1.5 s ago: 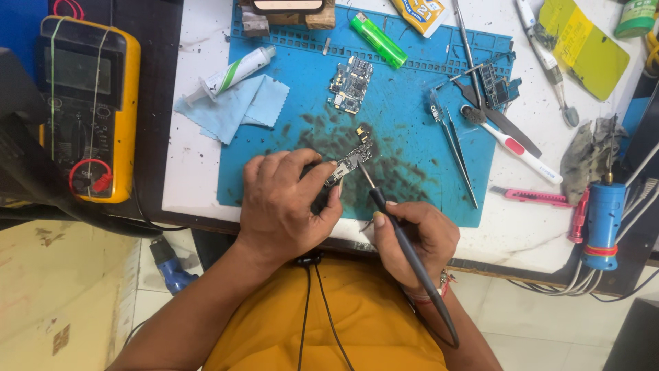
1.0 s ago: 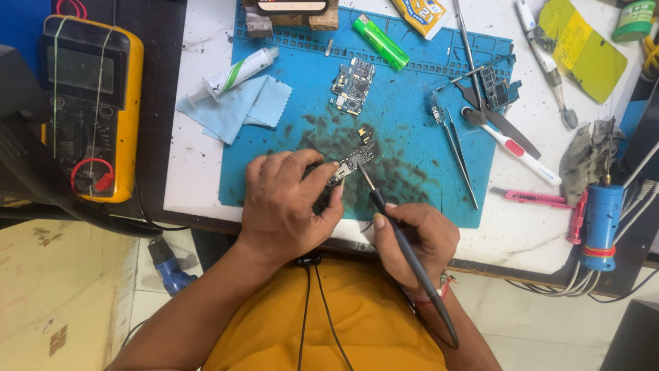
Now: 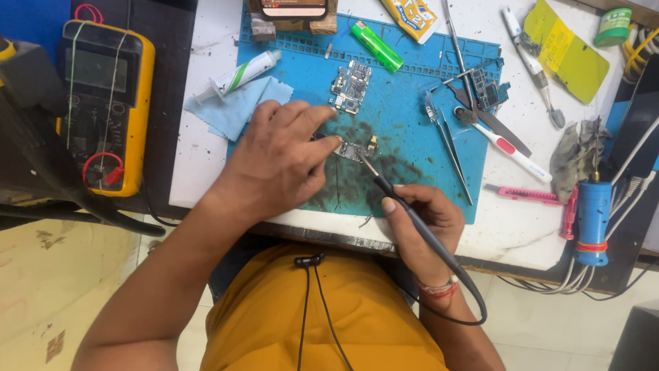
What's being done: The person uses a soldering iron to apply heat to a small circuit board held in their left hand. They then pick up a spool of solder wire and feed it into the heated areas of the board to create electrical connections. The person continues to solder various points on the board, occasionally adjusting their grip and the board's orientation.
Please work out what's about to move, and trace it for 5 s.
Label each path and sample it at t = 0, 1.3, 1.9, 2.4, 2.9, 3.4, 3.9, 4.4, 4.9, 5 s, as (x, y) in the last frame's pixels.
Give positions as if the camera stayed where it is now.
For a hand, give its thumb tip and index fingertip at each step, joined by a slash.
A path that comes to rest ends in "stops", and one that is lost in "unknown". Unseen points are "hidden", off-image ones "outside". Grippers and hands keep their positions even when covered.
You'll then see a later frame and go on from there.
black soldering iron: (414, 217) (397, 222) stops
left hand: (318, 163)/(332, 140) (327, 169)/(324, 148) stops
right hand: (390, 202)/(398, 191) (376, 205)/(384, 198) stops

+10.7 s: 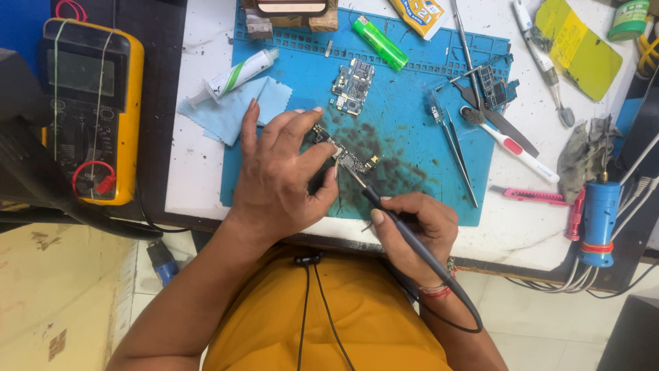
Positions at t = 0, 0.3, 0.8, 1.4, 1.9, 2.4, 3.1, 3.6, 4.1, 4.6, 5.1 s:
black soldering iron: (403, 229) (404, 227) (405, 225) (404, 229) (411, 225) (433, 221) (417, 228) (405, 234) stops
narrow black circuit board: (342, 153) (342, 152) (342, 152) (342, 153) (342, 153) (350, 154) (363, 156) stops
left hand: (333, 171)/(328, 152) (333, 171)/(328, 152) (332, 171)/(328, 153) (332, 171)/(328, 152) (332, 171)/(328, 153) (374, 195)/(348, 141) (347, 194)/(333, 164) (345, 210)/(336, 182) (350, 214)/(341, 184) stops
right hand: (379, 209)/(386, 202) (379, 208)/(387, 201) (380, 209)/(388, 201) (382, 209)/(388, 203) (388, 207)/(394, 202) (420, 207)/(431, 197) (396, 211)/(405, 201) (384, 215)/(393, 209) stops

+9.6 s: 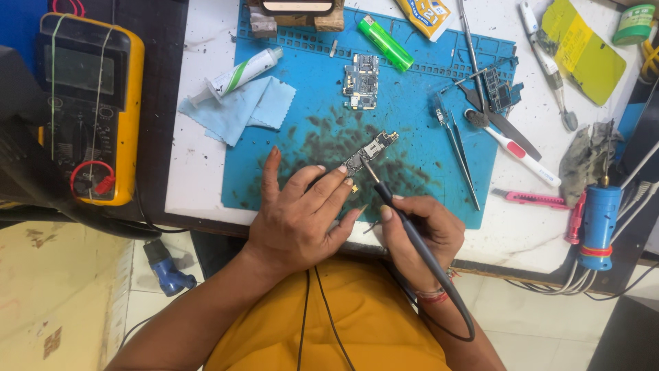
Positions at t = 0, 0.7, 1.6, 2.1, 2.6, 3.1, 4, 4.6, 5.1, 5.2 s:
black soldering iron: (410, 229) (407, 231) (405, 231) (405, 230) (409, 231) (415, 237) (410, 242) (411, 241) (428, 237) (439, 233)
narrow black circuit board: (366, 154) (366, 153) (366, 152) (366, 150) (369, 151) (384, 163) (384, 163) (384, 163) (375, 162) (379, 156)
left hand: (356, 211)/(347, 182) (356, 211)/(347, 182) (355, 210)/(346, 180) (356, 209)/(345, 179) (348, 200)/(350, 175) (383, 49)/(386, 36) (346, 95)/(392, 66) (339, 171)/(355, 152) (344, 222)/(361, 191) (348, 212)/(375, 171)
right hand: (389, 209)/(395, 202) (386, 209)/(394, 203) (384, 208)/(392, 200) (384, 207)/(392, 201) (387, 209)/(395, 203) (392, 210)/(399, 205) (387, 218)/(395, 211) (387, 218)/(395, 211) (415, 219)/(429, 208) (428, 221)/(443, 210)

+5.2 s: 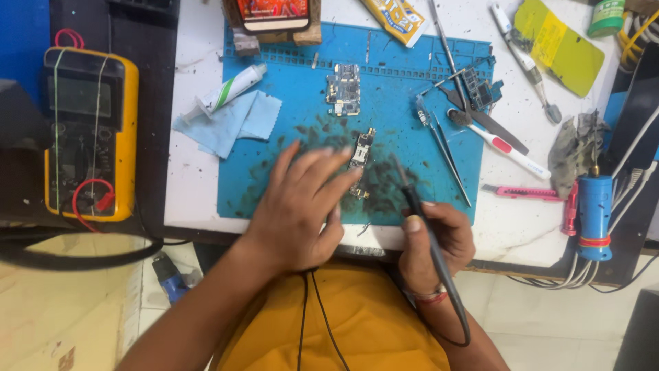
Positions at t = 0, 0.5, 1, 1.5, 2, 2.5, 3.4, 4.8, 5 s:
black soldering iron: (426, 231) (416, 238) (401, 240) (400, 239) (397, 240) (396, 241) (401, 237) (402, 238) (394, 241)
narrow black circuit board: (359, 161) (347, 167) (341, 166) (342, 166) (342, 167) (342, 167) (342, 167) (338, 173) (336, 176)
left hand: (334, 216)/(357, 175) (337, 192)/(341, 145) (332, 197)/(330, 174) (333, 195)/(331, 173) (332, 194)/(331, 172) (332, 195)/(331, 173) (332, 195)/(331, 173) (333, 191)/(317, 174) (330, 197)/(316, 178)
right hand: (415, 220)/(429, 209) (396, 220)/(404, 211) (380, 223)/(388, 215) (378, 222)/(387, 214) (377, 223)/(385, 214) (375, 224)/(384, 216) (381, 218)/(390, 211) (382, 218)/(391, 209) (372, 223)/(384, 215)

